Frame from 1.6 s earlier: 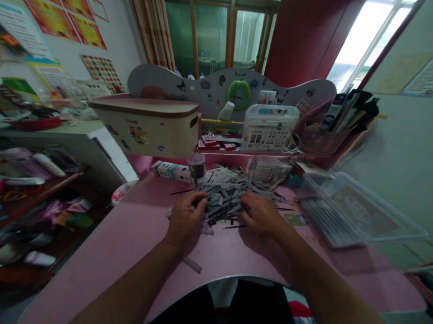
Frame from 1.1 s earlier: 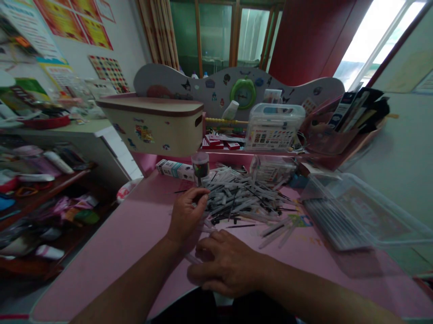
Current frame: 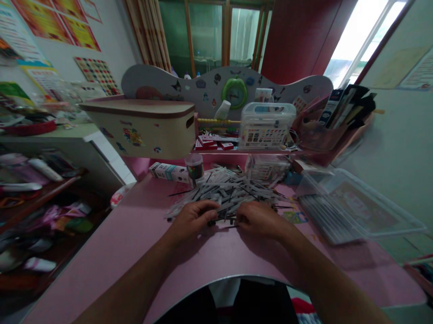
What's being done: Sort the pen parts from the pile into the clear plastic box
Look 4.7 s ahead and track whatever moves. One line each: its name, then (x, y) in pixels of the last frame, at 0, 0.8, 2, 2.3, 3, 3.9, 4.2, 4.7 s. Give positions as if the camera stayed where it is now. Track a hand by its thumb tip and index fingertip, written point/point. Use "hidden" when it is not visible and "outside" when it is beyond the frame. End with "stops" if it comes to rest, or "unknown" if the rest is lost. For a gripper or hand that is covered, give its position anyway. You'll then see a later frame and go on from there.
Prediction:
thin black pen refill: (230, 227) (233, 203) (238, 204) (222, 208) hidden hidden hidden hidden
left hand: (219, 214)/(221, 211) (216, 210)/(216, 207) (217, 212)/(218, 211) (211, 202)/(206, 199) (216, 212)/(210, 183) (221, 219)/(227, 217) stops
right hand: (243, 222)/(241, 225) (240, 217)/(242, 212) (244, 202)/(235, 203) (233, 215)/(233, 217) (230, 225)/(226, 229) (235, 207)/(235, 204) (235, 210)/(232, 208) (233, 210)/(230, 213)

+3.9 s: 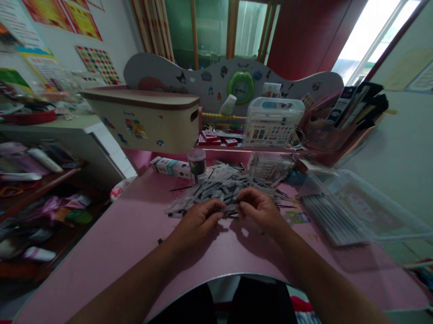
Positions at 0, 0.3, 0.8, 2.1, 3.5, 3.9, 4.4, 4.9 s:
right hand: (238, 205)/(238, 201) (238, 208)/(235, 206) (235, 208)/(233, 210) (234, 210)/(238, 219) (237, 218)/(236, 211) (233, 221)/(233, 214) (245, 207)/(247, 203) (234, 210)/(236, 205)

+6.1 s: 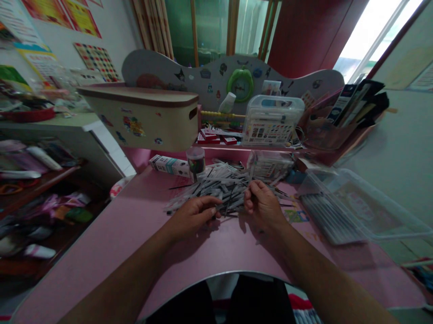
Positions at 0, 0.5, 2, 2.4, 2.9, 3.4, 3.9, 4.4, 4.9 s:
left hand: (221, 212)/(222, 205) (218, 215)/(225, 202) (173, 189)/(172, 190) (177, 190)/(182, 193) (204, 181)/(210, 179) (210, 180)/(217, 179) (212, 206)/(217, 205) (210, 206)/(216, 203) (215, 206)/(222, 203)
right hand: (250, 182)/(253, 188) (258, 179)/(259, 188) (252, 182)/(254, 190) (251, 182)/(253, 190) (250, 183)/(254, 190) (251, 183)/(254, 189) (277, 170)/(278, 179) (274, 170)/(275, 178) (245, 186)/(246, 193)

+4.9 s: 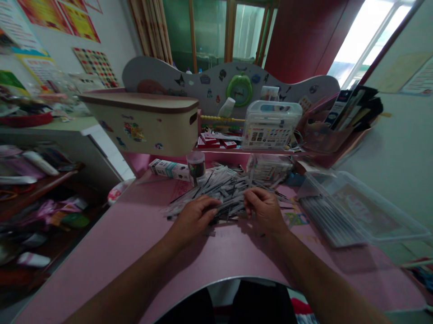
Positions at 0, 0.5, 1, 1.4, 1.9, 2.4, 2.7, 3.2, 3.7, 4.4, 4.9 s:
left hand: (216, 210)/(223, 207) (217, 212)/(225, 212) (215, 213)/(222, 212) (216, 208)/(215, 205) (215, 210)/(213, 205) (219, 216)/(217, 211) (218, 218)/(217, 213) (215, 217)/(219, 214) (213, 217)/(220, 216) stops
right hand: (246, 190)/(246, 197) (242, 195)/(244, 199) (241, 198)/(242, 199) (243, 204)/(247, 195) (241, 195)/(240, 202) (243, 196)/(244, 194) (242, 197)/(242, 195) (241, 200)/(239, 197) (244, 194)/(245, 202) (240, 202)/(243, 203) (240, 198)/(247, 208)

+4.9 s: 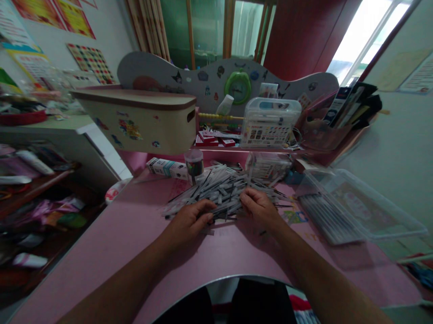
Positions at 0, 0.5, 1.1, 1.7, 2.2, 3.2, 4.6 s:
translucent gel pen: (218, 210) (217, 210) (217, 210) (201, 199) (204, 202) (197, 196) (205, 202)
left hand: (212, 217)/(218, 216) (211, 216)/(218, 215) (212, 216)/(219, 217) (207, 201)/(204, 200) (212, 206)/(209, 198) (199, 195)/(199, 193) (212, 200)/(206, 199)
right hand: (239, 197)/(246, 207) (238, 200)/(243, 207) (236, 200)/(239, 208) (237, 199)/(233, 189) (237, 198)/(231, 194) (229, 205)/(221, 203) (227, 210)/(220, 215)

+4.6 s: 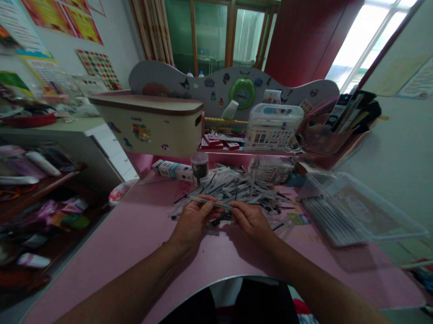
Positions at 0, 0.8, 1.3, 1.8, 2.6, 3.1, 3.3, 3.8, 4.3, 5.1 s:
translucent gel pen: (211, 203) (218, 207) (357, 192) (340, 203) hidden hidden hidden hidden hidden hidden
thin black pen refill: hidden hidden (234, 209) (234, 209) (234, 209) (234, 209) (234, 209) (234, 205) (247, 195) (242, 197)
left hand: (218, 201)/(212, 201) (225, 210)/(220, 203) (222, 211)/(221, 205) (216, 210)/(220, 209) (211, 204)/(213, 202) (210, 222)/(213, 224) (204, 233)/(209, 235) (211, 228)/(213, 226) (221, 211)/(222, 206) (224, 217)/(225, 209)
right hand: (232, 211)/(226, 216) (239, 210)/(239, 217) (361, 198)/(368, 203) (361, 208)/(365, 213) (247, 209)/(245, 213) (239, 215)/(237, 217) (243, 210)/(241, 213) (231, 226)/(230, 229) (260, 191)/(259, 189) (258, 186)/(262, 185)

